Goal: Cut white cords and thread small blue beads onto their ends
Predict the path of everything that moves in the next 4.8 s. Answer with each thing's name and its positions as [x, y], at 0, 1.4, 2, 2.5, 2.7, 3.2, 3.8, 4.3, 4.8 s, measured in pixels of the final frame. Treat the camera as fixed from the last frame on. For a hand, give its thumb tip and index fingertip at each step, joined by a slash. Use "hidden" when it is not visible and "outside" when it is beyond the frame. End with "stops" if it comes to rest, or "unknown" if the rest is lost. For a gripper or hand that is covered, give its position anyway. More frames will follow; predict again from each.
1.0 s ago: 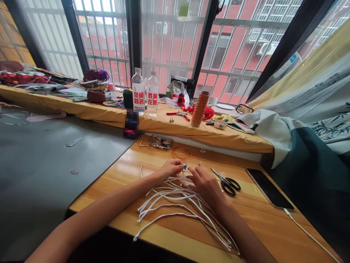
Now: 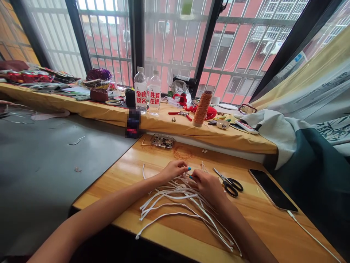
yellow tweezers: hidden [201, 168] [205, 163] [213, 162] [211, 158] [220, 176] [211, 177] [209, 175] [205, 173]
short white cord piece: [189, 174] [193, 173] [192, 170] [180, 166] [182, 166] [186, 175] [189, 179] stops
left hand: [189, 169]/[188, 170] [193, 174]/[192, 171] [190, 169]/[191, 172] [180, 162]/[179, 165] [178, 164]/[184, 164] [184, 172]/[187, 173] [186, 176]/[188, 179] stops
right hand: [194, 176]/[194, 181] [197, 171]/[196, 177] [200, 167]/[199, 160] [219, 166]/[216, 157] [211, 164]/[214, 162] [201, 166]/[197, 176] [193, 172]/[194, 174] [192, 173]/[196, 176] [193, 173]/[197, 178]

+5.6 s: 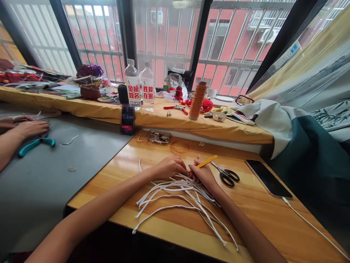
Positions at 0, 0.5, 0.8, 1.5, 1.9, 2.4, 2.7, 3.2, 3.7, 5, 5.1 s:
yellow tweezers: [205, 163] [204, 164] [202, 166] [206, 172] [213, 173] [205, 175] [201, 179] [197, 181] [204, 171] [210, 172] [210, 172]
short white cord piece: [188, 172] [187, 171] [188, 170] [188, 168] [185, 167] [189, 165] [189, 165] [185, 164] [191, 165] [187, 162] [188, 162]
left hand: [184, 170]/[188, 175] [184, 171]/[188, 175] [183, 171]/[187, 175] [184, 166]/[188, 166] [184, 166]/[185, 166] [187, 165]/[188, 164] [188, 166]/[188, 165] [187, 165]/[186, 167] [189, 168]/[189, 164] [183, 161]/[187, 161] [183, 162]/[187, 161]
right hand: [191, 167]/[194, 169] [190, 167]/[194, 170] [189, 167]/[194, 171] [191, 164]/[195, 171] [195, 160]/[198, 166] [191, 165]/[187, 164] [191, 166]/[187, 166] [189, 168]/[186, 171] [194, 163]/[193, 168] [195, 161]/[195, 163] [195, 162]/[195, 163]

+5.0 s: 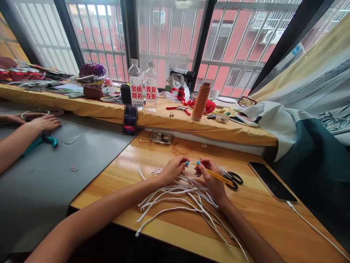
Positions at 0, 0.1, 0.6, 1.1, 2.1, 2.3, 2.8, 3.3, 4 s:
yellow tweezers: [214, 174] [214, 175] [213, 178] [210, 180] [205, 181] [214, 185] [203, 185] [202, 186] [203, 183]
left hand: [186, 163]/[190, 163] [187, 164]/[190, 163] [188, 165]/[191, 164] [186, 167]/[189, 170] [186, 166]/[189, 170] [185, 162]/[188, 168] [184, 166]/[191, 170] [187, 167]/[192, 170] [187, 166]/[190, 168]
right hand: [199, 163]/[199, 165] [198, 163]/[199, 165] [198, 164]/[199, 166] [196, 168]/[197, 168] [192, 169]/[192, 170] [200, 165]/[196, 159] [195, 171]/[191, 165] stops

